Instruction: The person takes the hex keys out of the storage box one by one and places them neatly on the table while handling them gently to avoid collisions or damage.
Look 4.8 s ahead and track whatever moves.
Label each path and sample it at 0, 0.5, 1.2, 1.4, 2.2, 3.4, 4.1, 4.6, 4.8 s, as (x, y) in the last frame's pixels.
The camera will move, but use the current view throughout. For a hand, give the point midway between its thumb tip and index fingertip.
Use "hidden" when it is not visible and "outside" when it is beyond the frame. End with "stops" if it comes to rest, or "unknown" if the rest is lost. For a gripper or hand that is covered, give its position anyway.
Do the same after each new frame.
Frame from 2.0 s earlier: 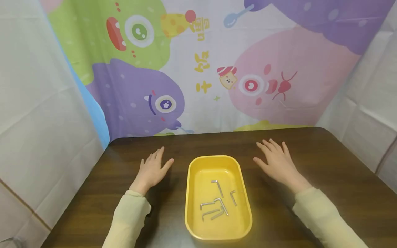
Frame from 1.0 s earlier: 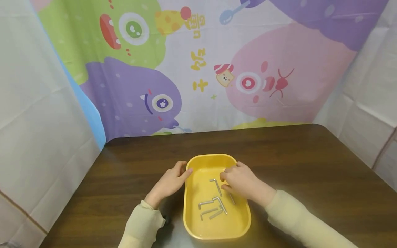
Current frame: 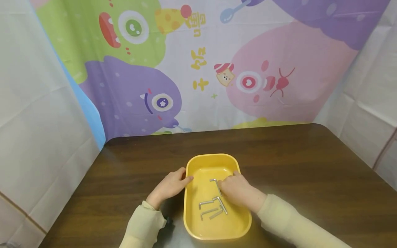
small silver hex key: hidden hidden (223, 185) (224, 179) (237, 163) (259, 182) (261, 185) stops
right hand: (221, 185) (220, 186) (221, 179) (222, 176) (232, 161) (251, 174) stops

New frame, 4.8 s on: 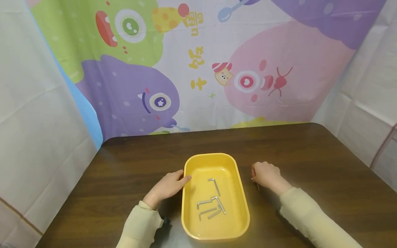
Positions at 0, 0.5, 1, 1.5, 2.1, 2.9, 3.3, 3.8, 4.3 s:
right hand: (249, 176) (249, 176) (249, 176) (246, 171) (228, 157) (209, 168) (207, 174) (208, 179) (210, 179)

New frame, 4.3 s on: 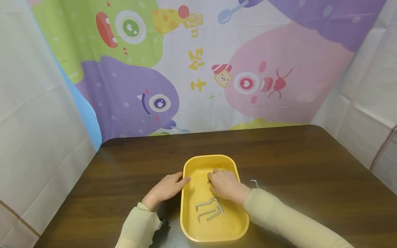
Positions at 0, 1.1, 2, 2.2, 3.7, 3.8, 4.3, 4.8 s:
long silver hex key: hidden (213, 187) (211, 184) (211, 185) (218, 176) (217, 175) (221, 174) (229, 169)
right hand: (209, 181) (211, 180) (210, 179) (211, 179) (216, 172) (216, 172) (218, 166) (224, 159)

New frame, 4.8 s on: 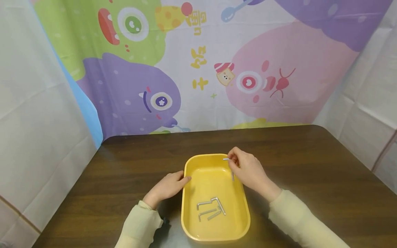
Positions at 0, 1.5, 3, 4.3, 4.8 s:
long silver hex key: (231, 169) (258, 172) (264, 183) stops
right hand: (226, 158) (250, 162) (256, 175) (256, 174) (249, 167)

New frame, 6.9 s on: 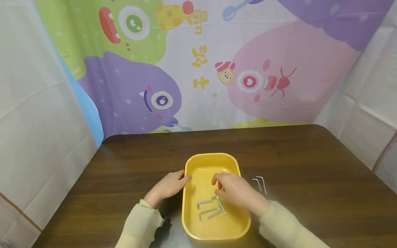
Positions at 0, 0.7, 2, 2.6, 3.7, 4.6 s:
thick silver hex key: (220, 203) (222, 206) hidden (225, 209) (224, 191) (230, 183)
right hand: (213, 185) (212, 191) (216, 198) (217, 197) (222, 186) (225, 173)

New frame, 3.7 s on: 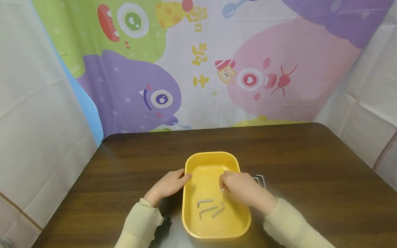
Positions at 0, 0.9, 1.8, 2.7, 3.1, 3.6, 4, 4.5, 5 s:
thick silver hex key: (224, 190) (230, 182) (240, 171) (260, 165) (267, 165) (269, 170) (270, 174) (269, 175) (270, 178)
right hand: (222, 185) (225, 172) (235, 161) (252, 156) (258, 155) (261, 160) (261, 165) (261, 167) (262, 169)

